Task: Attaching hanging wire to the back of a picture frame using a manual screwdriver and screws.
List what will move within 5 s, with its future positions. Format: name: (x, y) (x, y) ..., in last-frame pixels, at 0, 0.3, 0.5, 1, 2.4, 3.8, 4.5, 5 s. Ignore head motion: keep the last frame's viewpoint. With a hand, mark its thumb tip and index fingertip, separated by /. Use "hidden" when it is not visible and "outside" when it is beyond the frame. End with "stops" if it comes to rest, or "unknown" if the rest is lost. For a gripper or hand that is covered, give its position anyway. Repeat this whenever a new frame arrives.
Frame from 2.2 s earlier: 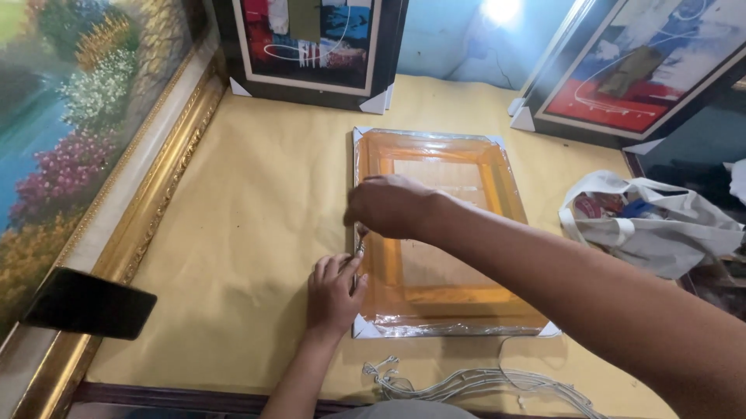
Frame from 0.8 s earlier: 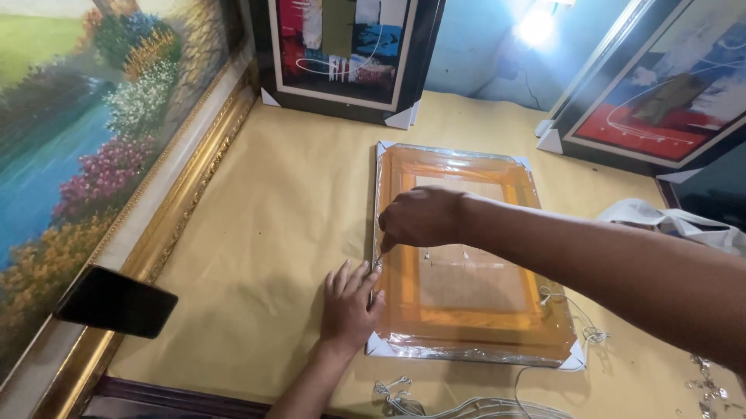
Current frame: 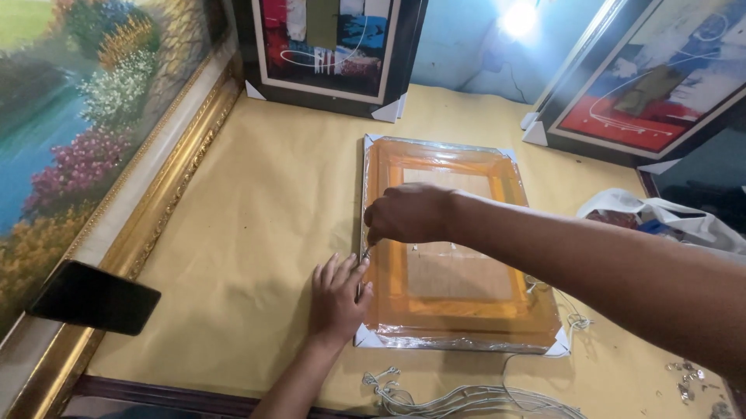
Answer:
right hand: (387, 228)/(380, 239) (368, 235)/(379, 237) (350, 230)/(373, 229) (375, 230)/(373, 235) (389, 228)/(374, 240) (377, 227)/(369, 234) (387, 228)/(371, 237) (375, 221)/(400, 222)

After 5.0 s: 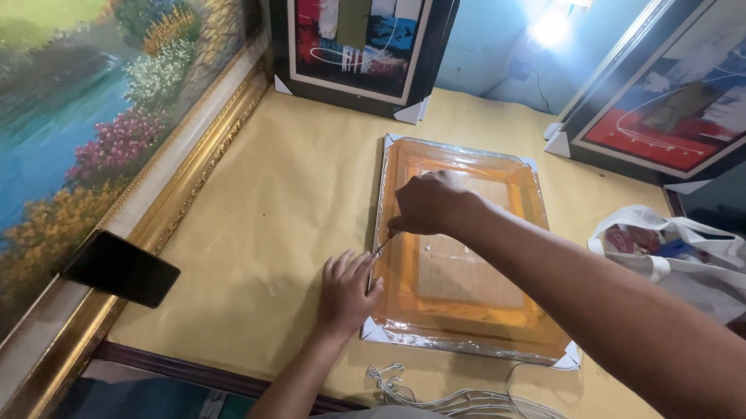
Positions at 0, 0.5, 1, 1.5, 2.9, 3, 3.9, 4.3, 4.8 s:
right hand: (388, 216)/(412, 219) (385, 221)/(388, 228) (396, 231)/(383, 232) (388, 236)/(398, 211) (376, 224)/(387, 214) (387, 218)/(367, 220) (398, 222)/(391, 229) (385, 220)/(403, 215) (394, 227)/(396, 225)

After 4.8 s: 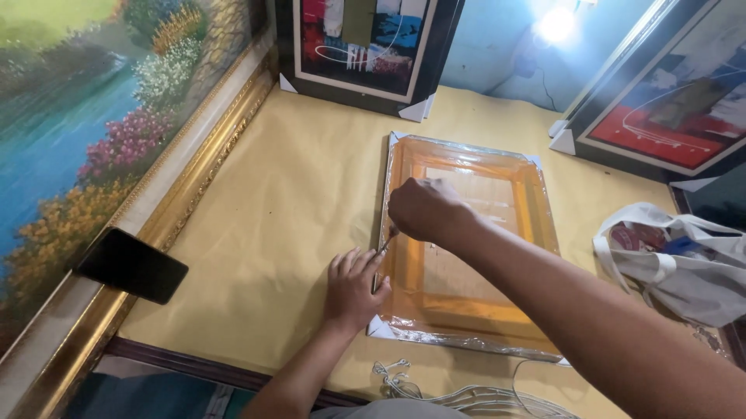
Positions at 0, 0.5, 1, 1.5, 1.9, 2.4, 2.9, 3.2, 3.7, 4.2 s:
small manual screwdriver: (393, 232) (396, 230) (396, 230) (401, 226) (402, 228) (403, 225) (396, 229) (407, 227) (413, 228) (402, 227)
right hand: (402, 223)/(404, 222) (416, 215)/(416, 218) (405, 222)/(397, 235) (407, 220)/(391, 228) (402, 210)/(415, 216) (412, 211)/(414, 219) (409, 209)/(411, 218) (406, 216)/(421, 209) (417, 215)/(433, 218) (404, 210)/(414, 219)

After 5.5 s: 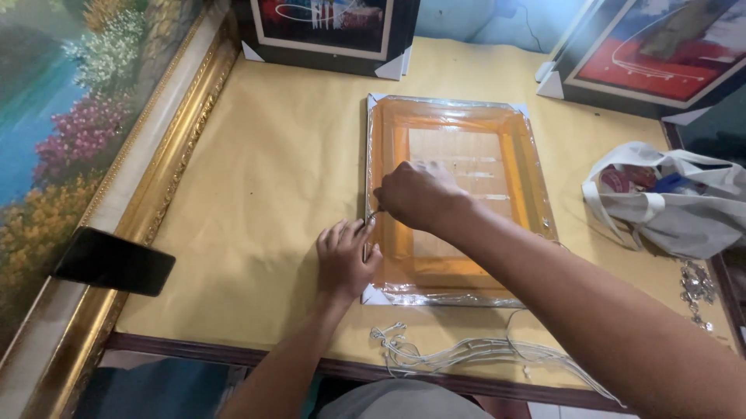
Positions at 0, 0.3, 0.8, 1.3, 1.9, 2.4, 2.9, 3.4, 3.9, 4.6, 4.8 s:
right hand: (389, 201)/(397, 202) (399, 204)/(391, 211) (390, 183)/(395, 204) (385, 176)/(384, 172) (388, 200)/(385, 189) (382, 183)/(390, 193) (385, 189)/(372, 193) (394, 169)/(360, 177) (379, 203)/(402, 185) (381, 200)/(376, 162) (388, 190)/(377, 197)

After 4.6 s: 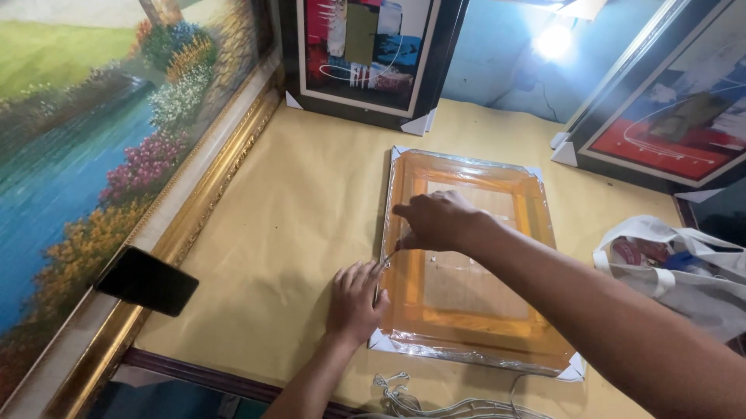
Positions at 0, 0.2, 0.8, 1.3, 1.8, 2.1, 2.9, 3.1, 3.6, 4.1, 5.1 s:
right hand: (397, 249)/(396, 213) (404, 240)/(393, 245) (412, 236)/(398, 235) (409, 237)/(390, 241) (413, 233)/(398, 244) (409, 235)/(421, 235) (399, 243)/(395, 235) (405, 233)/(420, 246) (402, 228)/(415, 243) (409, 239)/(400, 240) (412, 241)/(387, 235)

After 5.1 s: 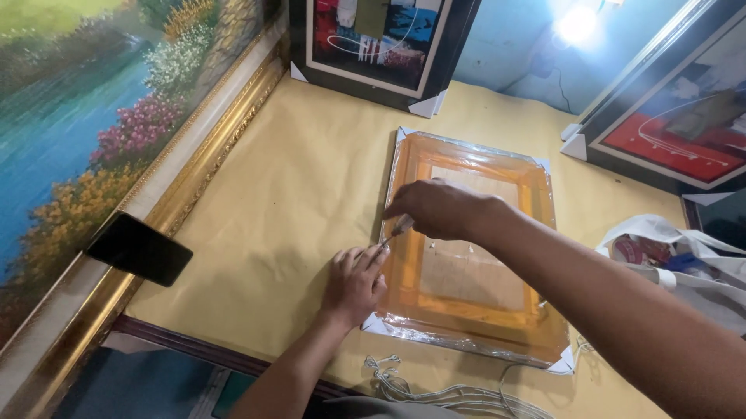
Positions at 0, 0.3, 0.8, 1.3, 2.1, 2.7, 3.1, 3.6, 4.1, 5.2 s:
right hand: (411, 226)/(386, 218) (398, 216)/(410, 223) (406, 220)/(409, 229) (398, 219)/(406, 232) (407, 217)/(413, 205) (421, 228)/(404, 208) (416, 217)/(417, 224) (410, 214)/(411, 219) (397, 216)/(405, 227) (406, 222)/(399, 227)

